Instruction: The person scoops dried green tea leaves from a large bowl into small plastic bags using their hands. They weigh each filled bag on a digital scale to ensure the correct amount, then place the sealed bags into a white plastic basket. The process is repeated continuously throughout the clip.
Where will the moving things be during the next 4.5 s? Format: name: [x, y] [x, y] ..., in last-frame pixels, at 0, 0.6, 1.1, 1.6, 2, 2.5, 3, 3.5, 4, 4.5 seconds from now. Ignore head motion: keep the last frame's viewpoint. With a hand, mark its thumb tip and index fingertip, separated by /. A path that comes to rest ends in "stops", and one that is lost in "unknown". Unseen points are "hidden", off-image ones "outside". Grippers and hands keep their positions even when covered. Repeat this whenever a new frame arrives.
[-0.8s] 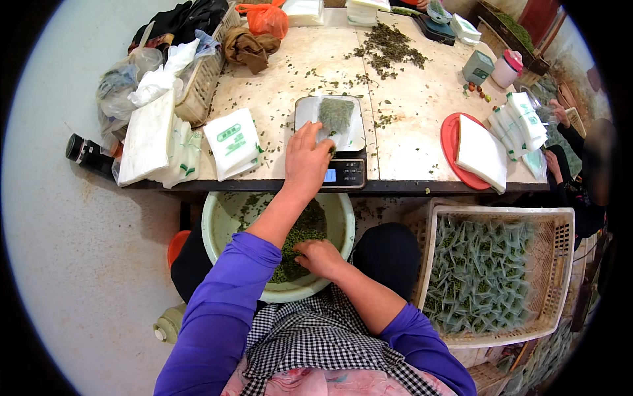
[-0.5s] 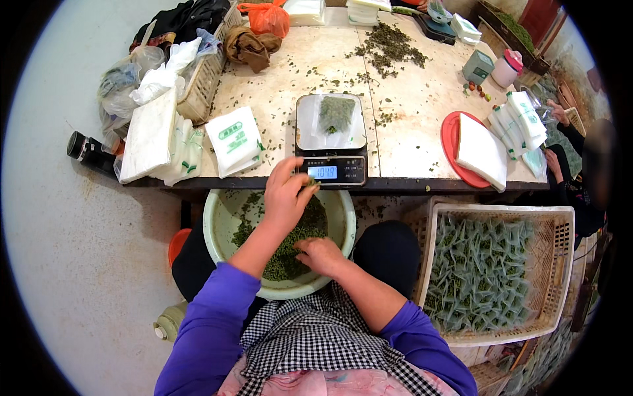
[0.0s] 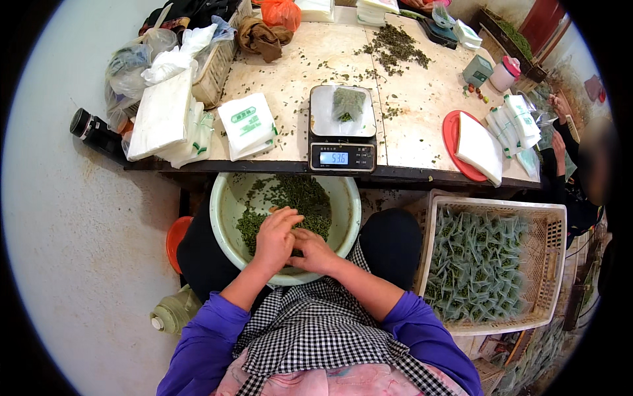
left hand: [288, 229]/[296, 217] [275, 225]/[280, 216] [278, 230]/[282, 220] [279, 231]/[284, 220] [277, 231]/[283, 221] [279, 231]/[285, 221] [281, 228]/[285, 220] [280, 229]/[286, 221] [260, 218]/[263, 212] [247, 214]/[247, 209]
right hand: [289, 259]/[285, 242] [308, 249]/[290, 235] [367, 135]/[359, 123] [365, 143]/[353, 130] [367, 153]/[357, 143] [357, 177]/[348, 170] [315, 252]/[300, 241] [358, 158]/[356, 148] [318, 191]/[314, 187] [285, 207]/[287, 202]

